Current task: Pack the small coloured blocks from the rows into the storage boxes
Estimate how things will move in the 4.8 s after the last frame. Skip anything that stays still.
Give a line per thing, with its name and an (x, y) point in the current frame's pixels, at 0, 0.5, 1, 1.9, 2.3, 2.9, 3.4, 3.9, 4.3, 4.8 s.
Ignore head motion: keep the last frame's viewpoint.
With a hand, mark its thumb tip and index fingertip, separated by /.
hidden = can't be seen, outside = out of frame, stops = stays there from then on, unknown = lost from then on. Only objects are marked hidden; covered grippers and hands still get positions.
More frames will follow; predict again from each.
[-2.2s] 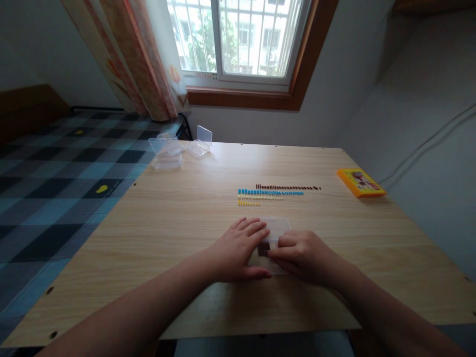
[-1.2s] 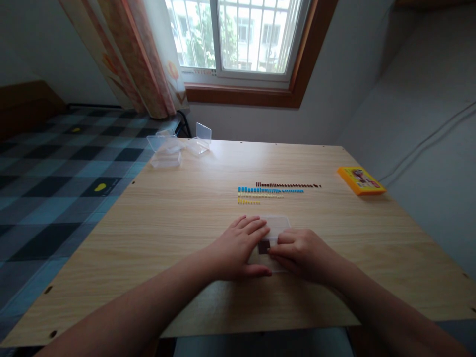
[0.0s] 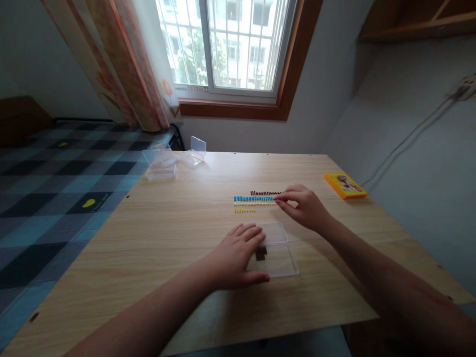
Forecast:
small brown block: (257, 193) (257, 193) (257, 193) (256, 193) (256, 193) (292, 207) (278, 255) (272, 259) (270, 258) (267, 258)
right hand: (277, 201)/(274, 203) (269, 164)/(267, 167) (267, 184)/(264, 186) (256, 192)/(255, 193) (256, 192)/(255, 195) (295, 208)/(292, 210) (284, 253)/(278, 257) (277, 258)/(274, 261) (279, 261)/(272, 264) (278, 261)/(269, 264)

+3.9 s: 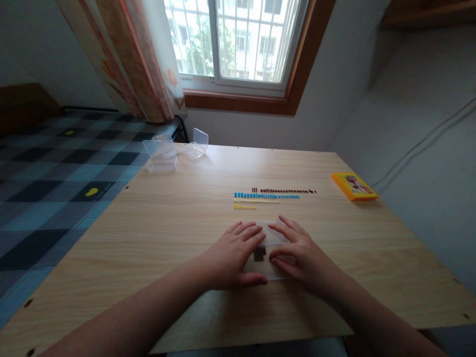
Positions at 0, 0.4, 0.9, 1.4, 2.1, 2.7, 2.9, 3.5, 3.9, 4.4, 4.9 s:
tiny brown block: (315, 191) (315, 191) (315, 191) (315, 191) (315, 191) (315, 191) (315, 191) (313, 189) (317, 196) (318, 202) (271, 264)
right hand: (276, 259)/(273, 261) (278, 262)/(270, 265) (277, 262)/(267, 265) (278, 261)/(268, 264) (277, 262)/(269, 266) (302, 229)/(293, 228) (319, 209)/(313, 204) (317, 192)/(314, 189) (320, 197)/(318, 196) (319, 202)/(319, 203) (278, 260)/(275, 267)

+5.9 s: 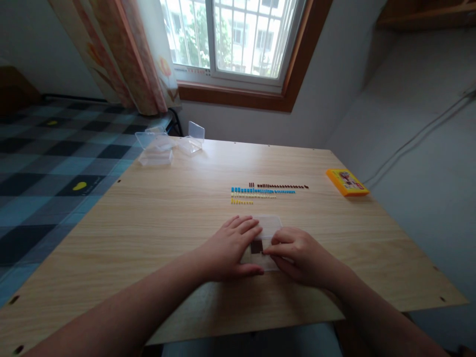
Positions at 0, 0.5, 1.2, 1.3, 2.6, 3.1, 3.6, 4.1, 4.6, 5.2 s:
long brown block: (250, 184) (250, 184) (250, 184) (250, 184) (245, 184) (245, 185) (257, 194) (269, 252) (269, 251) (263, 244)
right hand: (274, 254)/(264, 259) (273, 256)/(261, 258) (282, 209)/(272, 205) (279, 198)/(271, 196) (243, 182)/(244, 182) (243, 182)/(243, 182) (260, 194)/(257, 198) (273, 253)/(280, 263) (279, 250)/(275, 258) (270, 246)/(270, 253)

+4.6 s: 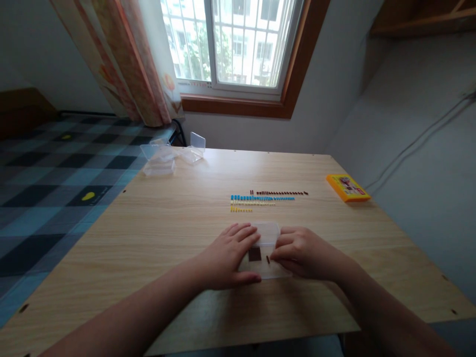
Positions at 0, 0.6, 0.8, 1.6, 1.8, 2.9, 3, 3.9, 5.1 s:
long brown block: (268, 260) (262, 252) stops
right hand: (279, 258)/(275, 266) (269, 255)/(270, 261) (269, 255)/(269, 260) (272, 260)/(274, 268) (270, 259)/(273, 265) (270, 258)/(275, 265) (270, 258)/(274, 264) (263, 190)/(260, 190) (247, 186)/(246, 187)

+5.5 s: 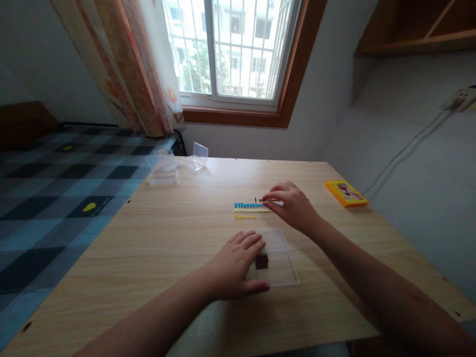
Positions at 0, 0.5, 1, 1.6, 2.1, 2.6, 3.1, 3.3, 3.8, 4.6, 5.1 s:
long brown block: (263, 202) (278, 264) (274, 263) (271, 258) stops
long brown block: (256, 199) (256, 199) (256, 199) (256, 199) (256, 199) (256, 199) (256, 199) (256, 199) (255, 198) (282, 262) (275, 262)
right hand: (263, 203)/(262, 202) (280, 267)/(281, 271) (280, 266)/(278, 271) (279, 261)/(276, 267) (277, 262)/(277, 268) (284, 248)/(277, 248) (266, 196)/(264, 197) (259, 195)/(258, 196) (256, 195)/(256, 194) (287, 264)/(283, 265) (279, 263)/(278, 267)

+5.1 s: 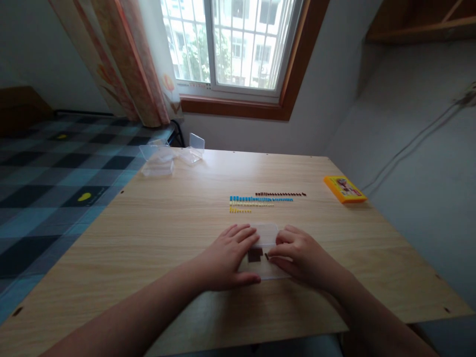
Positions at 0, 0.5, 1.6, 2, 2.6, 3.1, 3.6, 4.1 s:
left hand: (259, 285)/(262, 239) (258, 283)/(261, 240) (257, 284)/(260, 239) (258, 283)/(261, 239) (257, 283)/(260, 240) (255, 282)/(259, 239) (255, 280)/(261, 243) (255, 279)/(263, 249)
right hand: (271, 256)/(270, 261) (271, 255)/(265, 261) (272, 254)/(268, 260) (271, 258)/(272, 267) (271, 257)/(272, 266) (288, 227)/(282, 227) (296, 200)/(291, 201) (301, 187)/(296, 183)

